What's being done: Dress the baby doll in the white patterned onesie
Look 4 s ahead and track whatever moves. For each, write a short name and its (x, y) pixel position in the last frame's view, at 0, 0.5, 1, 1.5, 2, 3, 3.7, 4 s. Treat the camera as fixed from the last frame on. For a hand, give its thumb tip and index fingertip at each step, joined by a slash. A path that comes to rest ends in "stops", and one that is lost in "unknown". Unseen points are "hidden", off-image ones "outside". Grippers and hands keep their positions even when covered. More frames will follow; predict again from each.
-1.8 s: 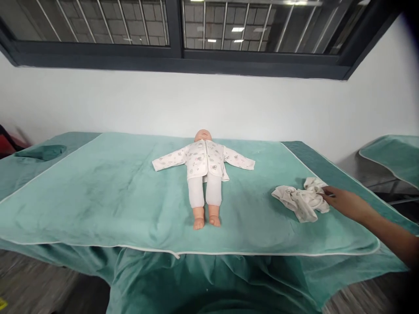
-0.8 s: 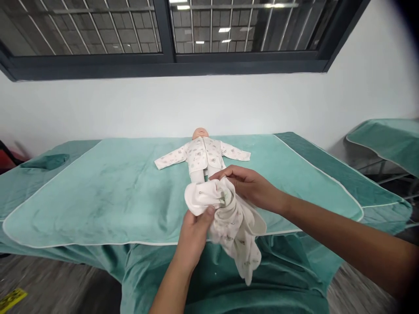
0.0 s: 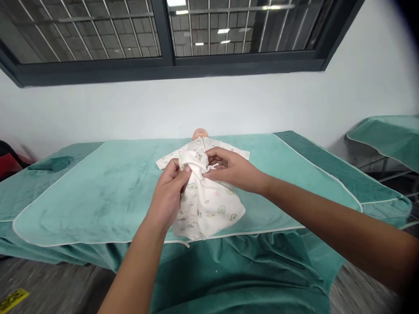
white patterned baby pants: (204, 199) (196, 204) (199, 201) (212, 198) (212, 214) (221, 229) (224, 225) (222, 216)
left hand: (191, 166)/(190, 167) (181, 163)/(177, 165) (184, 157)/(184, 158) (199, 171)/(201, 167) (213, 191)/(214, 184) (220, 222)/(218, 221) (214, 213)/(213, 216) (215, 205)/(214, 207)
right hand: (205, 175)/(202, 161) (206, 176)/(207, 182) (203, 197)/(207, 196) (201, 171)/(206, 175) (206, 171)/(208, 179) (221, 200)/(215, 200) (225, 207)/(220, 204) (224, 201)/(219, 197)

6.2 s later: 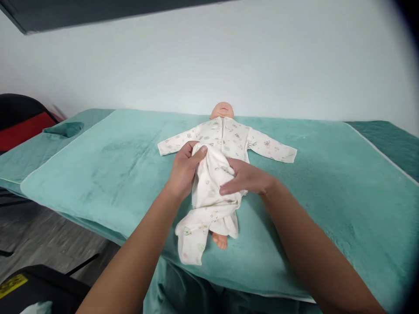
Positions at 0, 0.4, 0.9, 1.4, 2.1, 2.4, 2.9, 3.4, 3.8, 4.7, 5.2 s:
white patterned baby pants: (209, 201) (207, 207) (211, 198) (211, 207) (215, 250) (205, 245) (206, 235) (196, 209) (199, 202) (198, 208) (198, 208)
white patterned baby jacket: (223, 137) (223, 137) (223, 137) (223, 137) (223, 137) (223, 137) (223, 137) (223, 137) (223, 137) (213, 145) (215, 145)
left hand: (208, 148)/(203, 153) (218, 177)/(215, 168) (216, 166)/(218, 169) (207, 172)/(215, 170) (194, 246)/(198, 228) (178, 251)/(177, 239) (185, 214)/(189, 211) (187, 173)/(187, 178) (191, 166)/(190, 168) (190, 172)/(191, 160) (194, 177)/(199, 161)
right hand: (219, 192)/(208, 177) (215, 167)/(210, 167) (216, 177)/(210, 171) (219, 187)/(211, 177) (206, 211)/(208, 205) (206, 217)/(210, 207) (199, 210)/(205, 206) (212, 192)/(204, 190) (216, 174)/(217, 172) (234, 160)/(244, 154) (233, 161)/(241, 160)

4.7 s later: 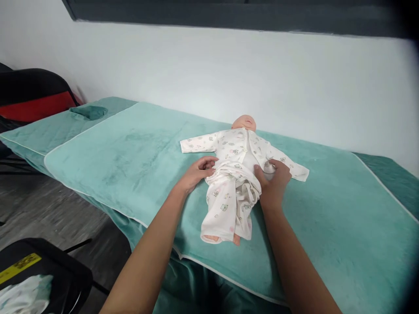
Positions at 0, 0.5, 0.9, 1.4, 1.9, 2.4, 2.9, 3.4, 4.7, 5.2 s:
white patterned baby pants: (230, 198) (230, 198) (230, 198) (230, 198) (224, 207) (225, 201) (237, 203) (236, 205) stops
left hand: (215, 170)/(215, 160) (217, 176)/(222, 162) (223, 157)/(223, 160) (207, 166)/(208, 164) (212, 187)/(211, 184) (209, 169)/(210, 173) (215, 178)/(218, 172) (216, 184)/(211, 180) (212, 175)/(208, 176) (213, 176)/(208, 176)
right hand: (256, 167)/(266, 163) (255, 168)/(261, 167) (258, 166)/(259, 169) (285, 181)/(286, 181) (250, 195)/(256, 194) (253, 186)/(258, 193) (264, 170)/(265, 182) (258, 188)/(259, 182) (259, 177)/(261, 179) (259, 177)/(255, 179)

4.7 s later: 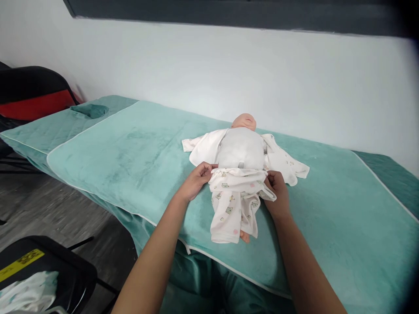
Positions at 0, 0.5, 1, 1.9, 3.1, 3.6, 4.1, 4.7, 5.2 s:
white patterned baby pants: (236, 201) (237, 201) (241, 192) (245, 184) (240, 185) (239, 183) (236, 184) (238, 185) (240, 184)
baby doll: (241, 159) (241, 159) (244, 153) (246, 150) (241, 151) stops
left hand: (215, 173)/(211, 174) (216, 174)/(211, 174) (225, 163)/(219, 165) (225, 149)/(219, 155) (226, 147)/(224, 149) (224, 138)/(217, 147) (222, 145)/(219, 151) (224, 150)/(228, 147) (226, 148)/(228, 147)
right hand: (262, 175)/(263, 176) (261, 175)/(257, 177) (260, 180)/(258, 176) (264, 161)/(265, 165) (263, 151)/(263, 154) (255, 135)/(259, 142) (259, 145)/(263, 154) (258, 156)/(257, 154) (262, 153)/(258, 147)

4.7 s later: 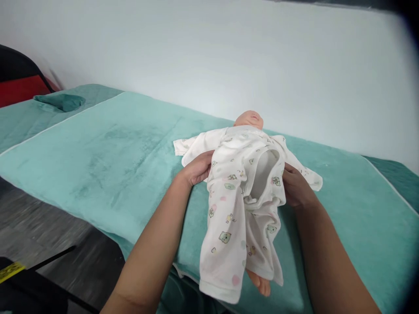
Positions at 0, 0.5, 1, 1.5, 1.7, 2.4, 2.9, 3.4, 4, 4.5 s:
white patterned baby pants: (243, 207) (245, 206) (238, 202) (238, 207) (241, 207) (240, 206) (234, 202) (231, 200) (234, 199) (233, 197)
left hand: (225, 159)/(229, 154) (227, 157)/(229, 154) (224, 157)/(224, 157) (223, 153)/(221, 156) (223, 152)/(222, 156) (223, 152)/(224, 153) (220, 150)/(221, 142) (214, 138)/(216, 141) (229, 134)/(231, 137) (218, 136)/(218, 136)
right hand: (267, 168)/(265, 164) (272, 164)/(267, 155) (268, 166)/(264, 161) unknown

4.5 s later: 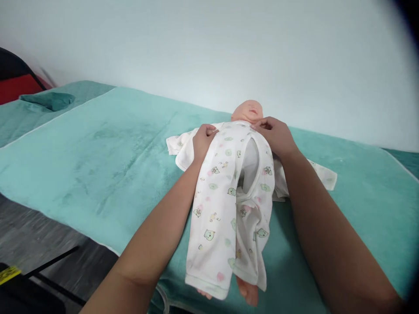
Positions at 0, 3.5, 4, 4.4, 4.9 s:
white patterned baby pants: (233, 200) (245, 202) (257, 207) (245, 192) (242, 198)
baby doll: (238, 152) (247, 154) (252, 153) (246, 152) (243, 163)
left hand: (216, 132)/(215, 132) (227, 150)/(229, 149) (233, 150)/(235, 141) (225, 148)/(229, 147) (185, 210)/(187, 197)
right hand: (252, 127)/(254, 128) (280, 146)/(266, 144) unknown

